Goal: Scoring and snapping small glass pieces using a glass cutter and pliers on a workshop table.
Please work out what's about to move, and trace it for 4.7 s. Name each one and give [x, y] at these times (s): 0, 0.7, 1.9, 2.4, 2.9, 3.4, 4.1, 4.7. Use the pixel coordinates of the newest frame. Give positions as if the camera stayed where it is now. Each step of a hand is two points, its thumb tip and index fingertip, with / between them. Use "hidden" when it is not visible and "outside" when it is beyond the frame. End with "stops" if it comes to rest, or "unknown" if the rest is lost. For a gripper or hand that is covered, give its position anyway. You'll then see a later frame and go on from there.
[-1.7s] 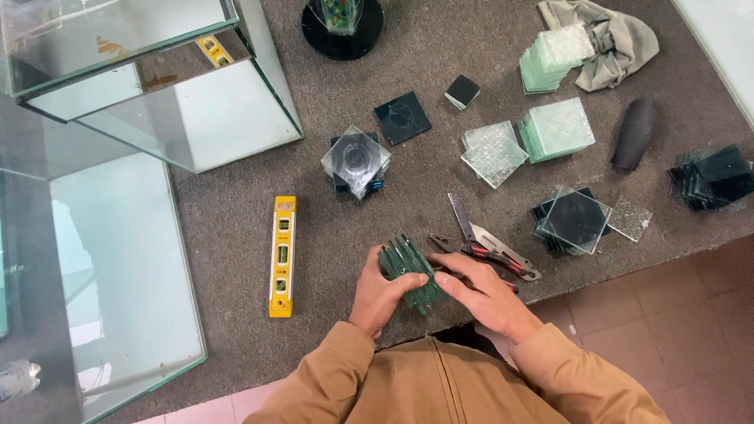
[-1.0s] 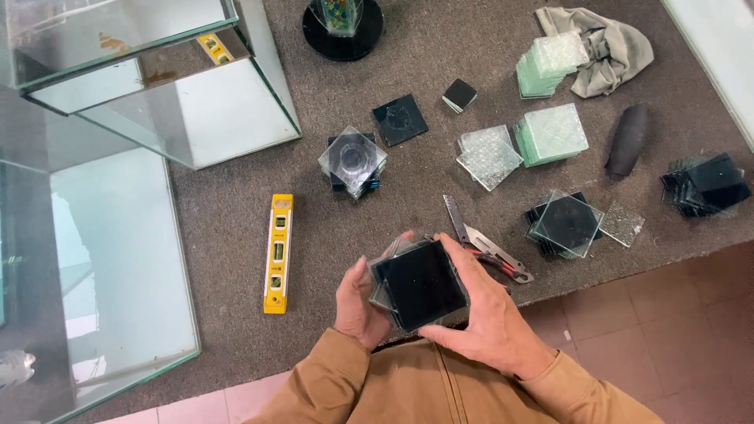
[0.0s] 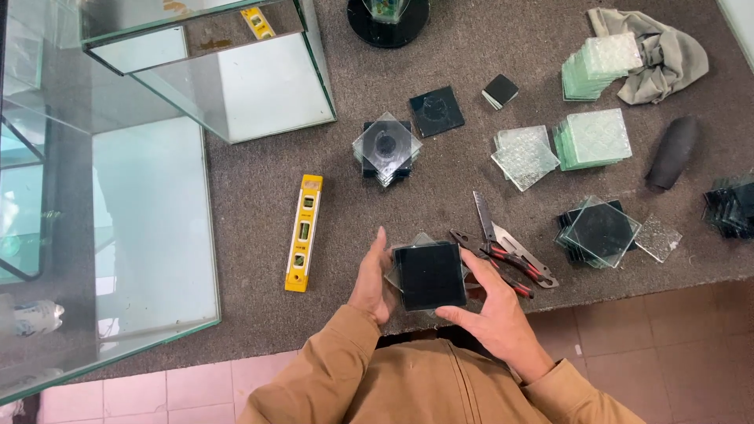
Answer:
stack of dark and clear glass squares: [426, 276] [408, 255] [410, 253] [405, 253] [403, 252] [405, 255] [431, 254] [413, 256]
red and black pliers: [489, 266] [489, 266] [495, 251] [482, 257] [492, 264] stops
left hand: [379, 229]/[410, 241] [387, 246]/[373, 239] [437, 274]/[372, 248] [424, 281]/[361, 244] [410, 279]/[373, 225] [410, 275]/[383, 236] [426, 275]/[409, 233] [419, 280]/[385, 237]
right hand: [440, 309]/[460, 249] [420, 286]/[438, 250] [517, 292]/[512, 267] [509, 292]/[507, 277] [437, 287]/[427, 245] [430, 296]/[429, 258] [424, 288]/[431, 238] [450, 311]/[450, 272]

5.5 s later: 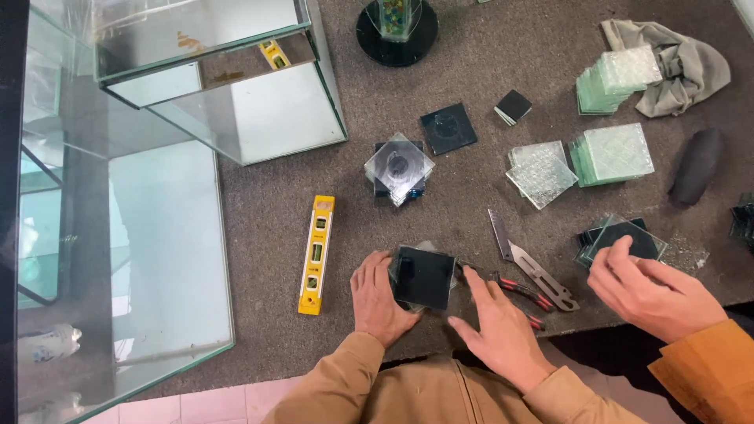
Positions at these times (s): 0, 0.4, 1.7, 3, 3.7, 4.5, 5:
left hand: [426, 299]/[392, 260] [414, 307]/[381, 255] [423, 315]/[386, 259] [424, 310]/[391, 259] [423, 308]/[392, 260] [423, 309]/[390, 260] [425, 292]/[389, 246]
right hand: [454, 318]/[467, 268] [444, 303]/[454, 263] [445, 271]/[458, 262] [434, 315]/[439, 255] [440, 313]/[435, 255] [427, 313]/[442, 256] [420, 301]/[445, 280]

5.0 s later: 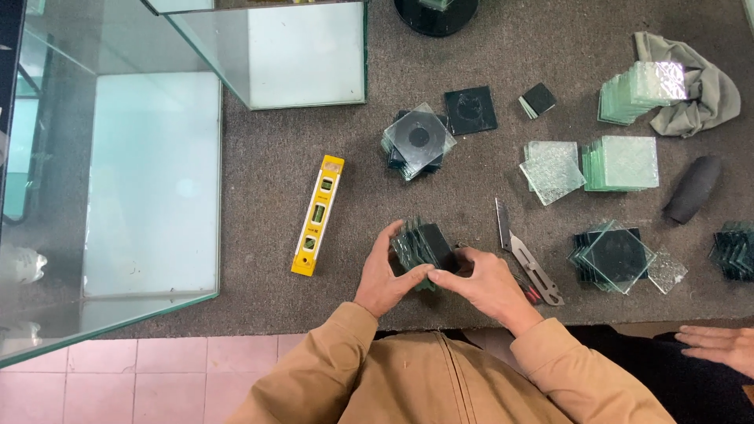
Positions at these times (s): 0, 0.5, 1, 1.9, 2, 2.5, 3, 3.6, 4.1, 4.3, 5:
stack of dark and clear glass squares: [422, 251] [430, 240] [418, 253] [395, 256] [394, 256] [414, 255] [407, 252] stops
red and black pliers: [527, 291] [527, 291] [527, 291] [527, 291] [527, 291] [527, 291] [527, 291] [527, 291] [527, 291] [527, 291] [492, 271]
left hand: [433, 266]/[399, 216] [440, 244]/[411, 213] [410, 248]/[394, 224] [357, 245]/[351, 255] [358, 240]/[352, 253] [381, 235]/[383, 241] [394, 288]/[391, 219] [381, 283]/[393, 223] [382, 283]/[393, 223] [383, 280]/[392, 222] [430, 277]/[377, 227]
right hand: [426, 274]/[448, 258] [444, 258]/[449, 240] [412, 288]/[436, 243] [406, 296]/[422, 228] [408, 299]/[420, 228] [431, 291]/[440, 234] [419, 294]/[431, 225] [421, 288]/[426, 225] [414, 290]/[428, 226] [418, 290]/[429, 224] [491, 314]/[513, 273]

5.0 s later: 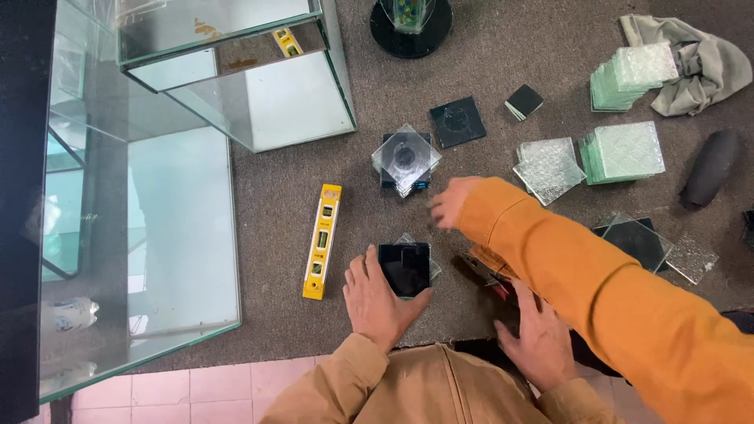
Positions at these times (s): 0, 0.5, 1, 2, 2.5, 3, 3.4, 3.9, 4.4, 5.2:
left hand: [430, 291]/[372, 247] [437, 285]/[371, 239] [436, 291]/[375, 240] [432, 282]/[374, 253] [433, 281]/[377, 258] [434, 280]/[379, 256] [436, 279]/[378, 259] [437, 279]/[377, 261] [437, 275]/[378, 261] [410, 287]/[359, 276]
right hand: [499, 323]/[516, 278] [514, 322]/[517, 281] [490, 318]/[499, 278] [427, 288]/[431, 237] [431, 282]/[432, 237] [434, 280]/[430, 238] [433, 283]/[429, 241] [433, 283]/[427, 244] [432, 283]/[427, 245] [483, 302]/[487, 267]

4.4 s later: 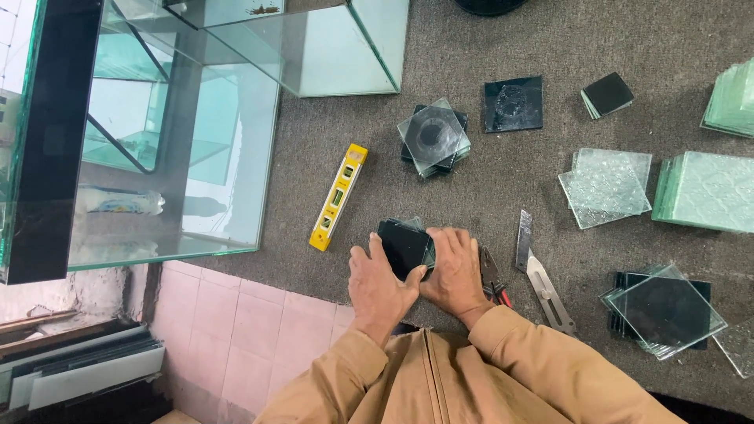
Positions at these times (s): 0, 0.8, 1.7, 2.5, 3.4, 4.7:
stack of dark and clear glass squares: [404, 246] [400, 250] [392, 253] [416, 264] [431, 259] [432, 258]
left hand: [422, 268]/[371, 237] [387, 272]/[352, 245] [394, 281]/[368, 231] [418, 295]/[412, 251] [433, 260]/[432, 221] [430, 249]/[425, 222]
right hand: [421, 273]/[428, 235] [461, 309]/[480, 276] [409, 282]/[400, 297] [413, 303]/[446, 273] [441, 282]/[448, 266] [506, 315]/[514, 306]

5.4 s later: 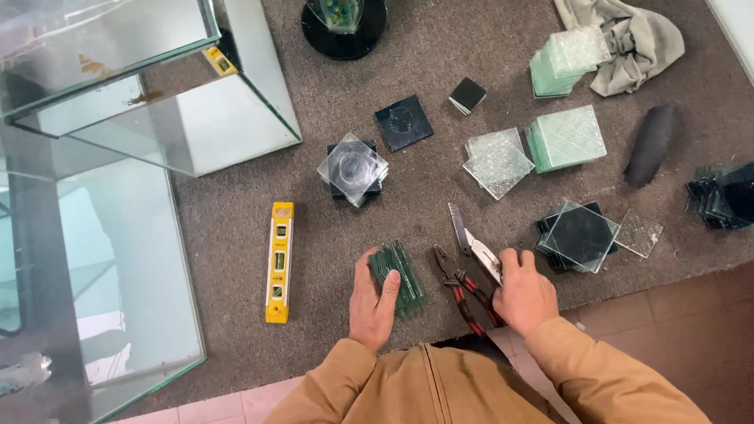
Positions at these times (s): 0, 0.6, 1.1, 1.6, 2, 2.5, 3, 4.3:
silver utility knife: [491, 263] [444, 300] [440, 302] [428, 293] [424, 283] [423, 274] [420, 267] [427, 278]
right hand: [500, 293]/[507, 267] [453, 320]/[448, 296] [454, 326]/[448, 293] [448, 320]/[444, 297] [447, 308]/[443, 296] [450, 293]/[445, 290] [436, 279]/[439, 273] [442, 296]/[446, 290]

